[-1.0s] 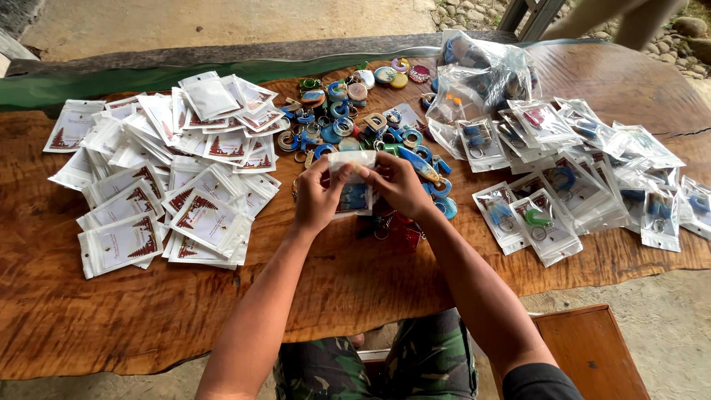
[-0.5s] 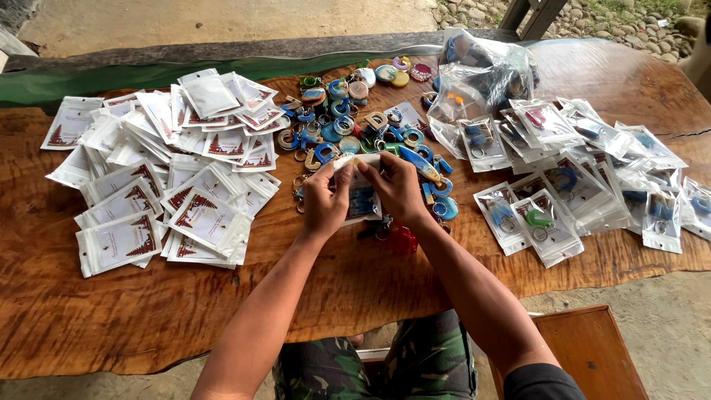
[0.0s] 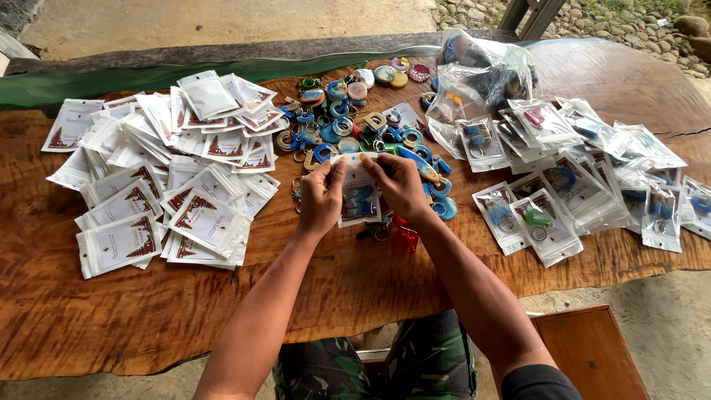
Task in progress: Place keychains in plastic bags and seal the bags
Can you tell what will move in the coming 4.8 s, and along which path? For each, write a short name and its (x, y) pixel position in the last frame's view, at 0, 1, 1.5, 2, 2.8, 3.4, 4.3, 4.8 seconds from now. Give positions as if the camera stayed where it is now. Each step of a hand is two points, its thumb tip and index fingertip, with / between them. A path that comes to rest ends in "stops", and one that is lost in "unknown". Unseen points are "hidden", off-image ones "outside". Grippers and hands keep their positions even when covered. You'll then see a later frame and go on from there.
small plastic zip bag with blue keychain: (357, 192) (356, 183) (355, 153) (356, 159) (495, 111) (490, 134) stops
left hand: (343, 161)/(345, 186) (358, 167)/(359, 171) (356, 171)/(339, 155) (345, 159)/(337, 152) (344, 167)/(321, 136) (346, 166)/(323, 136) (345, 165)/(323, 135) (349, 167)/(331, 137)
right hand: (365, 160)/(368, 178) (378, 150)/(372, 176) (392, 140)/(380, 152) (375, 154)/(376, 134) (500, 117)/(515, 103) (461, 157)/(484, 145) (406, 150)/(401, 136) (382, 135)/(414, 117)

